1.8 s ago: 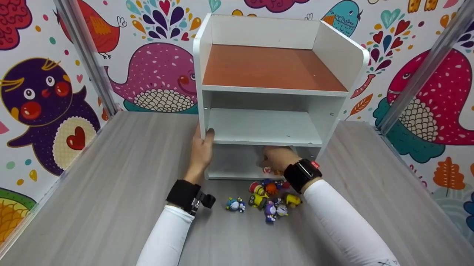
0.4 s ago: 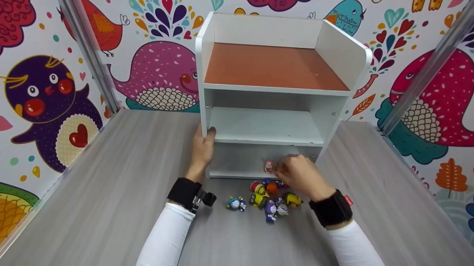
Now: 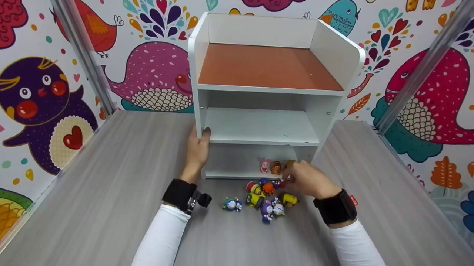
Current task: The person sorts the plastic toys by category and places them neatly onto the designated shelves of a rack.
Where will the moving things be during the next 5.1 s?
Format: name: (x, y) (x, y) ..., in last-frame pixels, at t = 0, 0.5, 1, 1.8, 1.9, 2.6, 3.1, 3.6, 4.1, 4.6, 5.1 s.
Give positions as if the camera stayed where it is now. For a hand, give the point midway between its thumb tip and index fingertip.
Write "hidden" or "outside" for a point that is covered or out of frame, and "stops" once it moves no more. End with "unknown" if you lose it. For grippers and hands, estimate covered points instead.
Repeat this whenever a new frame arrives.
yellow minion toy with black tuft: (289, 199) (289, 199) (289, 199) (288, 201) (288, 201) (289, 198) (279, 194) (278, 185) (275, 167) (303, 140) (311, 131)
right hand: (282, 191) (276, 193) (276, 192) (283, 195) (283, 194) (285, 196) (274, 195) (272, 190) (268, 172) (300, 139) (314, 133)

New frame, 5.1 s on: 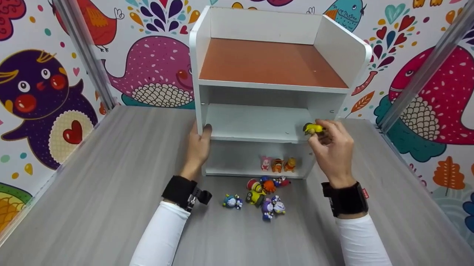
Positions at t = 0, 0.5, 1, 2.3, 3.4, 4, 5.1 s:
right hand: (317, 131) (318, 130) (314, 130) (308, 129) (315, 128) (271, 169) (253, 204)

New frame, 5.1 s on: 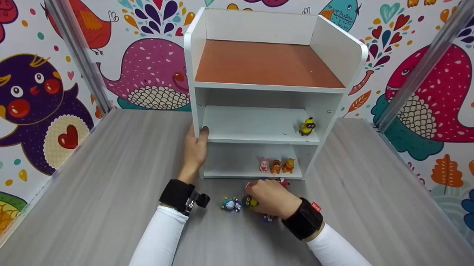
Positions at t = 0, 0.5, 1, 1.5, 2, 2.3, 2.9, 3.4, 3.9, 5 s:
round yellow minion toy with goggles: (251, 202) (250, 203) (253, 194) (271, 157) (281, 142) (286, 135) (286, 125) stops
right hand: (252, 206) (253, 207) (252, 199) (264, 161) (275, 146) (282, 137) (285, 127) (282, 127) (284, 127) (291, 133)

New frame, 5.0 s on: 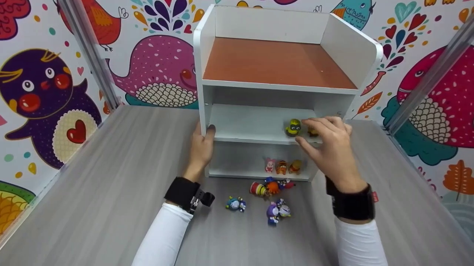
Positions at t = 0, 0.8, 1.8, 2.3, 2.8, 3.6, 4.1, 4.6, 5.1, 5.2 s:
minion toy with crown and striped outfit: (258, 189) (258, 189) (255, 190) (251, 190) (250, 180) (259, 166) (258, 161) (263, 156) (265, 154) (267, 150)
right hand: (299, 134) (281, 175) (258, 195) (251, 197) (247, 189) (247, 168) (246, 166) (256, 159) (259, 157) (261, 153)

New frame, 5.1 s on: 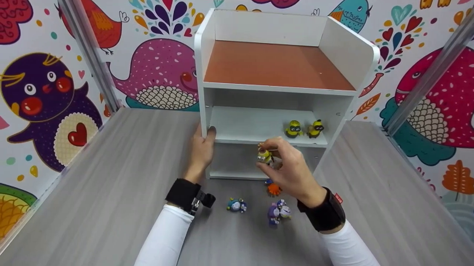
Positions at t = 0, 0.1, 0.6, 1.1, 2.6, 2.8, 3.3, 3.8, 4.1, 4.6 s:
minion toy with crown and striped outfit: (265, 155) (267, 152) (275, 137) (270, 126) stops
right hand: (260, 159) (261, 154) (267, 141) (264, 132) (263, 129) (269, 131) (276, 162) (269, 193) (272, 193) (271, 198)

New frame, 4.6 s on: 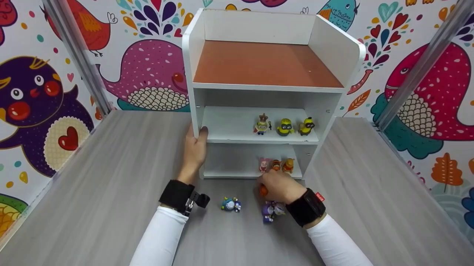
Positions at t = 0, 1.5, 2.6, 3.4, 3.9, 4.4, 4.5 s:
orange-maned cat figurine: (263, 190) (251, 178) (328, 68) stops
right hand: (265, 196) (249, 182) (326, 65) (324, 64) (328, 63) (339, 85) (332, 103)

